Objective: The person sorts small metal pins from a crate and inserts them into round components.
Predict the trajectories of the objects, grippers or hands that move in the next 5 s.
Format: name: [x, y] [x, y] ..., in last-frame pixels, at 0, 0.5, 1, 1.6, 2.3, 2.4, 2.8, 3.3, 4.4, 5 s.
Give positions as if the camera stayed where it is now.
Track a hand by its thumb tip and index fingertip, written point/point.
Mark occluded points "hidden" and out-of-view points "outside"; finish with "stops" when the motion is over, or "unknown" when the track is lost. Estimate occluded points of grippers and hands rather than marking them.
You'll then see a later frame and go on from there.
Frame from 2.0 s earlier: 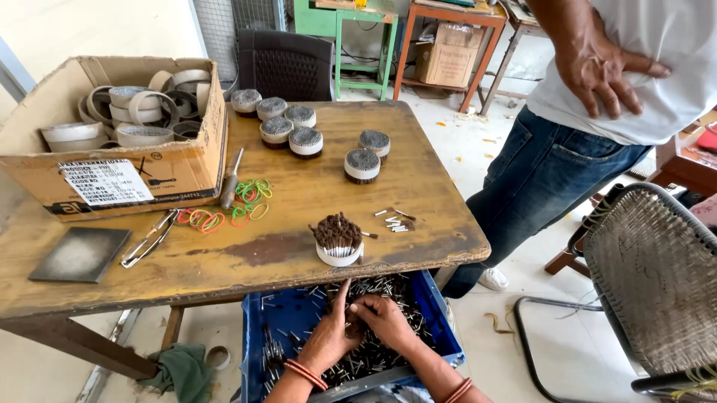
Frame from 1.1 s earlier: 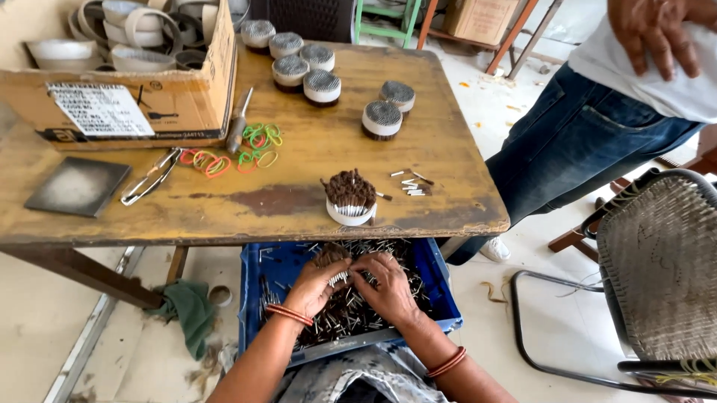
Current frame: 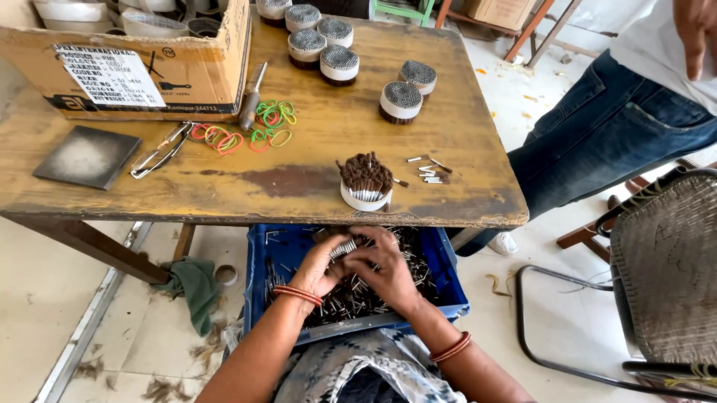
bunch of metal bristle pins: [342, 246] [342, 246] [348, 250] [350, 251] [363, 245] [371, 245] [374, 242] [371, 241] [381, 212] [353, 189]
left hand: [342, 236]/[350, 235] [352, 241]/[354, 236] [344, 230]/[353, 230] [360, 250]/[363, 240] [377, 258]/[369, 230] [380, 259]/[369, 223] [379, 254]/[365, 194] [372, 268]/[376, 204] [394, 232]/[388, 173] [364, 199]/[366, 177]
right hand: [351, 265]/[348, 257] [367, 254]/[358, 241] [350, 273]/[339, 261] [360, 257]/[366, 232] [375, 268]/[375, 224] [379, 261]/[377, 221] [380, 259]/[376, 222] [383, 237]/[375, 226] [389, 231]/[390, 195] [377, 184]/[373, 169]

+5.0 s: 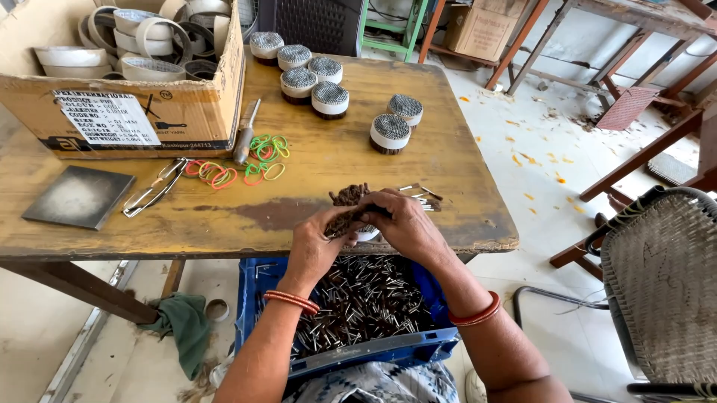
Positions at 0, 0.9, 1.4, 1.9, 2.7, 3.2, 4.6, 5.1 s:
bunch of metal bristle pins: [344, 222] [315, 214] [332, 229] [320, 228] [324, 219] [305, 216] [355, 249] [357, 247]
left hand: [355, 231]/[356, 210] [330, 210]/[329, 210] [345, 241]/[316, 179] [339, 224]/[341, 212] [339, 217]/[338, 216] [320, 211]/[323, 207] [365, 245]/[371, 235] [360, 246]/[352, 200]
right hand: [367, 217]/[363, 203] [360, 217]/[356, 187] [335, 248]/[325, 213] [354, 220]/[350, 205] [370, 233]/[366, 220] [439, 161]/[483, 120] [348, 276]/[353, 230] [354, 261]/[348, 239]

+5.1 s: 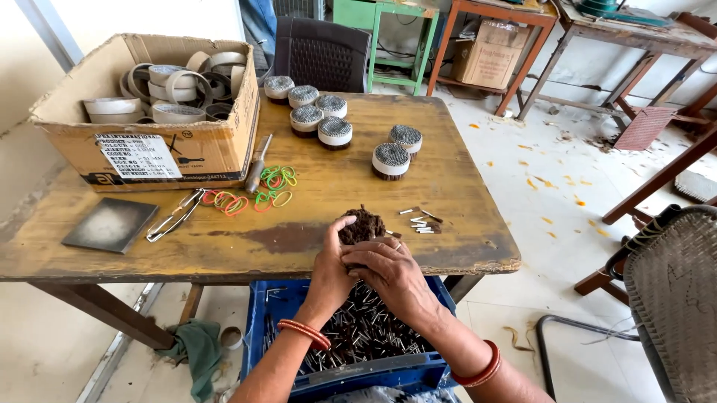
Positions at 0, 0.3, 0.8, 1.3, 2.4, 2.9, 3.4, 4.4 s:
white ring filled with brown bristle pins: [362, 231] [362, 231] [362, 231] [357, 223] [355, 224] [352, 214] [356, 209] [354, 218]
bunch of metal bristle pins: [356, 263] [360, 256] [318, 256] hidden hidden hidden hidden hidden
few loose metal bristle pins: [422, 223] [422, 223] [422, 223] [422, 223] [422, 223] [422, 222] [427, 215] [398, 243]
left hand: [361, 263]/[352, 220] [373, 273]/[363, 225] [339, 260]/[331, 239] [370, 253]/[343, 184] [371, 247]/[333, 176] [362, 239]/[355, 212] [358, 237]/[353, 220] [368, 246]/[332, 178]
right hand: [352, 276]/[346, 256] [377, 256]/[365, 243] [400, 230]/[390, 221] [369, 230]/[360, 230] [351, 251]/[357, 193] [435, 232]/[414, 198] [431, 216]/[430, 210] [391, 230]/[387, 227]

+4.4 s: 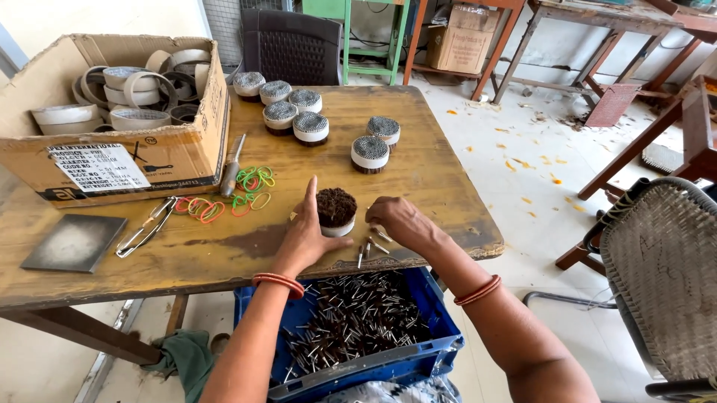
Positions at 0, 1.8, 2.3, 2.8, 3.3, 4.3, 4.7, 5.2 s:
white ring filled with brown bristle pins: [335, 212] [357, 212] stops
bunch of metal bristle pins: hidden hidden hidden hidden [364, 296] [369, 287] [371, 285] [352, 286]
right hand: [374, 221]/[370, 219] [358, 296]/[360, 287] unknown

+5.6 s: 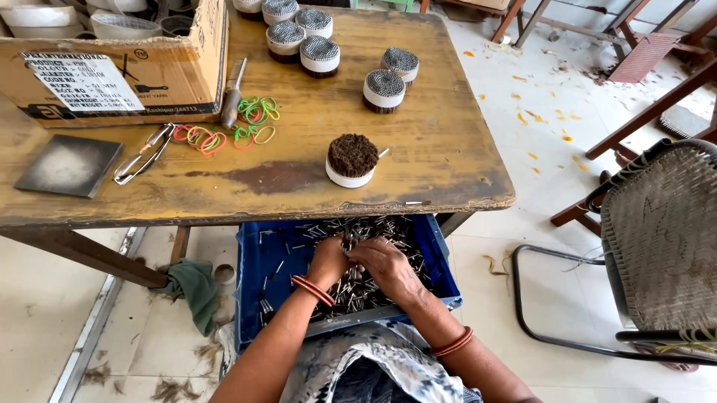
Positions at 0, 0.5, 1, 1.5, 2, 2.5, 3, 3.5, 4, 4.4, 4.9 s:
left hand: [361, 258]/[357, 249] [362, 251]/[367, 242] [339, 229]/[344, 233] [363, 255]/[362, 239] [352, 237]/[360, 240] [359, 259]/[361, 247] [353, 260]/[353, 254] [356, 267]/[357, 253] [356, 241]/[360, 242] [366, 257]/[365, 247] [369, 254]/[372, 248]
right hand: [360, 261]/[353, 252] [345, 284]/[343, 235] [355, 284]/[343, 271] [363, 256]/[364, 234] [366, 262]/[365, 246] [362, 280]/[352, 251] [368, 279]/[355, 257] [363, 268]/[362, 245] [366, 268]/[365, 254] [371, 257]/[367, 240] [357, 276]/[361, 233]

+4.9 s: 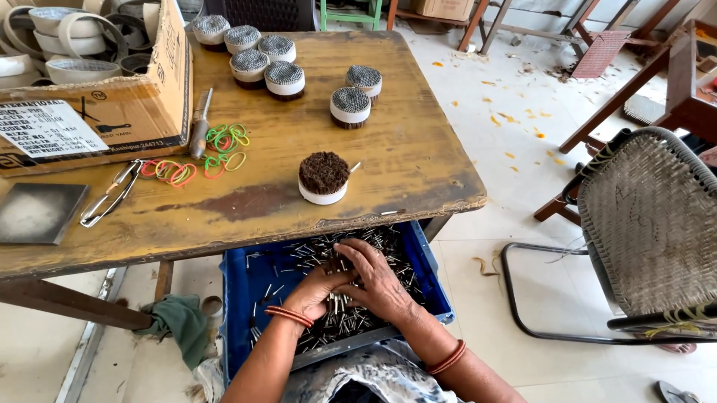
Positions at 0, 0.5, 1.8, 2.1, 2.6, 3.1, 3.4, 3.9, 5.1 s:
left hand: [351, 269]/[354, 262] [346, 266]/[346, 258] [353, 271]/[354, 261] [344, 262]/[345, 254] [349, 271]/[352, 261] [347, 268]/[351, 260] [329, 256]/[332, 255] [354, 278]/[353, 270] [337, 261]/[339, 258]
right hand: [338, 293]/[338, 249] [348, 276]/[347, 265] [361, 261]/[352, 253] [356, 265]/[352, 243] [337, 295]/[338, 246] [339, 302]/[331, 253] [340, 299]/[329, 288] [360, 265]/[358, 261] [349, 281]/[351, 270]

